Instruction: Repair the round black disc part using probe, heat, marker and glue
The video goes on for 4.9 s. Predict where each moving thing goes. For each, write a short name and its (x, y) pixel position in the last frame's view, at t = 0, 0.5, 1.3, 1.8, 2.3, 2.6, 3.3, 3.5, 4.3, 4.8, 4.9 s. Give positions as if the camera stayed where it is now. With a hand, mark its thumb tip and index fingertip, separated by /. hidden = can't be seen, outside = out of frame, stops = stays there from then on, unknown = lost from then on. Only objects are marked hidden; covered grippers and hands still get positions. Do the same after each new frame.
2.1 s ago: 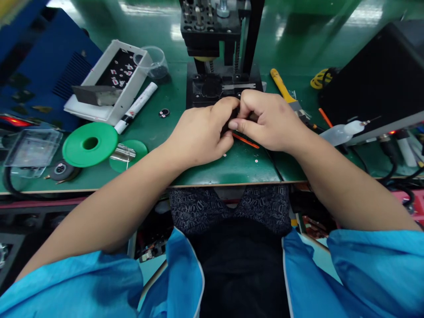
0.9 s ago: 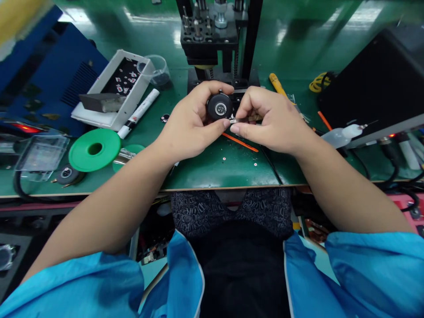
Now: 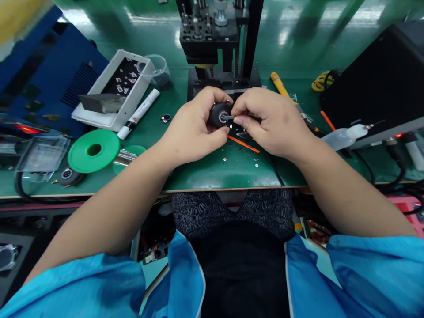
round black disc part: (221, 116) (224, 119) (226, 128) (230, 125) (225, 116) (222, 111) (222, 111) (224, 113) (226, 119) stops
thin metal strip probe: (230, 117) (230, 121) hidden hidden hidden (238, 114) (240, 108) (234, 114) (231, 120) (231, 122) hidden
left hand: (224, 129)/(231, 108) (223, 136)/(235, 114) (225, 137)/(239, 117) (226, 138)/(241, 114) (236, 131)/(242, 102) (240, 130)/(236, 96) (238, 127)/(238, 96) (235, 127)/(239, 96) (231, 134)/(240, 104) (227, 135)/(243, 105) (227, 135)/(244, 104)
right hand: (234, 119)/(233, 124) (233, 122)/(236, 127) (225, 131)/(237, 130) (231, 129)/(244, 132) (224, 121)/(250, 118) (235, 125)/(241, 120) (234, 120)/(241, 117) (237, 117)/(241, 117) (235, 122)/(239, 126) (230, 126)/(241, 128) (227, 125)/(241, 127)

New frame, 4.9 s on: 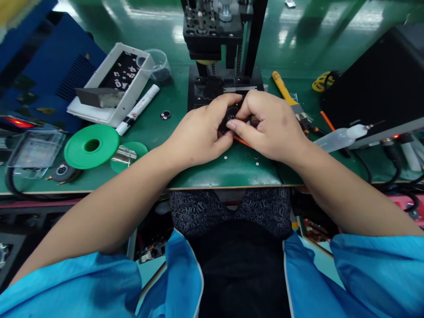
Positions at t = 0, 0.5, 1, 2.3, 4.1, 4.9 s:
round black disc part: (229, 117) (233, 117) (232, 113) (224, 101) (228, 110) (233, 120)
clear needle-tip squeeze bottle: (341, 139) (341, 139) (341, 139) (341, 139) (341, 139) (286, 93)
left hand: (228, 133)/(246, 102) (229, 134)/(245, 104) (233, 129)/(245, 100) (249, 128)/(236, 82) (238, 134)/(232, 98) (245, 144)/(238, 116)
right hand: (228, 123)/(243, 125) (224, 121)/(248, 124) (232, 111)/(258, 112) (235, 98)/(258, 103) (380, 143)/outside (278, 109)/(261, 83)

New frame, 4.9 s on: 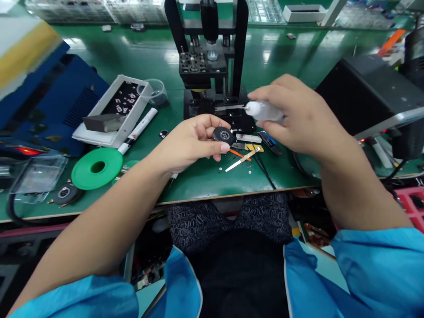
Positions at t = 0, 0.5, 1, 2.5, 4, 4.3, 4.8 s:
round black disc part: (224, 136) (224, 132) (223, 132) (221, 129) (217, 125) stops
clear needle-tip squeeze bottle: (266, 111) (257, 117) (254, 122) stops
left hand: (236, 156)/(228, 132) (240, 144)/(228, 130) (240, 142)/(229, 129) (239, 139)/(226, 125) (235, 145)/(219, 118) stops
right hand: (262, 124)/(245, 104) (255, 126)/(242, 112) (252, 123)/(238, 119) (251, 124)/(237, 118) (252, 128)/(238, 120) stops

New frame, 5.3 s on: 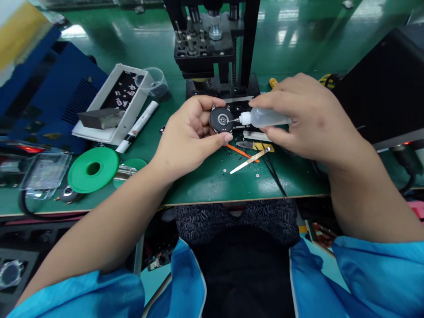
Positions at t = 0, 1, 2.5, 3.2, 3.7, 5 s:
round black disc part: (222, 120) (224, 120) (218, 99) (224, 98) (231, 104) (237, 116)
clear needle-tip squeeze bottle: (267, 117) (265, 120) (282, 98) (280, 90) stops
yellow-handled blade tool: (254, 145) (254, 145) (254, 145) (254, 145) (255, 146) (261, 121)
left hand: (240, 145)/(225, 107) (239, 148)/(227, 106) (241, 121)/(222, 83) (252, 110)/(232, 80) (253, 119)/(238, 88) (240, 136)/(248, 103)
right hand: (262, 124)/(245, 116) (262, 123)/(244, 114) (267, 104)/(285, 91) (277, 140)/(274, 146) (266, 147)/(268, 147) (254, 121)/(271, 127)

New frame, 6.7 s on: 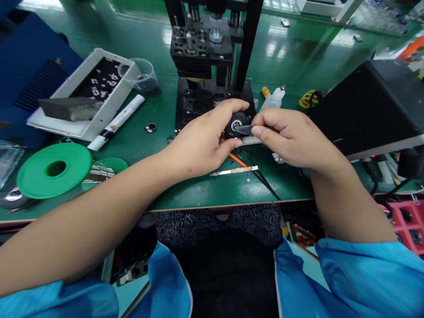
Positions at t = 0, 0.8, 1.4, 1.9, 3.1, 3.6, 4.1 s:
round black disc part: (237, 125) (237, 126) (237, 125) (236, 126) (244, 125) (237, 120) (229, 115)
yellow-handled blade tool: (252, 130) (250, 131) (249, 131) (248, 130) hidden hidden (241, 136)
left hand: (232, 142)/(247, 108) (232, 140)/(248, 108) (234, 142)/(248, 109) (234, 140)/(246, 110) (234, 136)/(246, 118) (234, 132)/(246, 124) (240, 132)/(235, 103)
right hand: (250, 130)/(258, 139) (247, 131)/(255, 139) (241, 129)/(254, 140) (239, 128)/(253, 139) (231, 134)/(254, 143) (229, 134)/(256, 143) (234, 138)/(252, 141)

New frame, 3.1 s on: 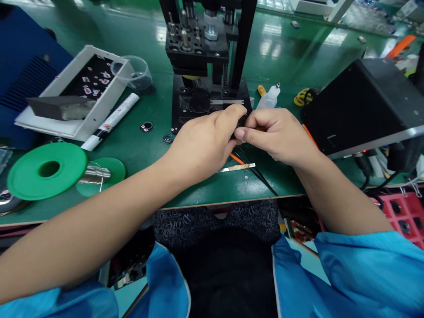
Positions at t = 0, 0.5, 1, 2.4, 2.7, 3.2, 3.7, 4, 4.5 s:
round black disc part: (241, 123) (234, 118) (226, 113) (229, 118) (232, 118) (233, 122) (233, 122) (234, 122) (234, 126)
yellow-handled blade tool: hidden hidden (238, 133) (243, 126) (243, 126) (243, 127) stops
left hand: (231, 134)/(242, 115) (231, 130)/(243, 122) (237, 130)/(232, 100) (237, 135)/(243, 98) (240, 142)/(245, 93) (231, 140)/(249, 107) (231, 140)/(248, 106) (232, 140)/(248, 107) (232, 143)/(250, 112)
right hand: (228, 131)/(251, 140) (227, 131)/(253, 140) (231, 135)/(249, 139) (233, 126)/(244, 136) (234, 125)/(244, 136) (234, 127)/(248, 136) (233, 129)/(249, 138) (232, 129)/(249, 139) (237, 132)/(249, 140)

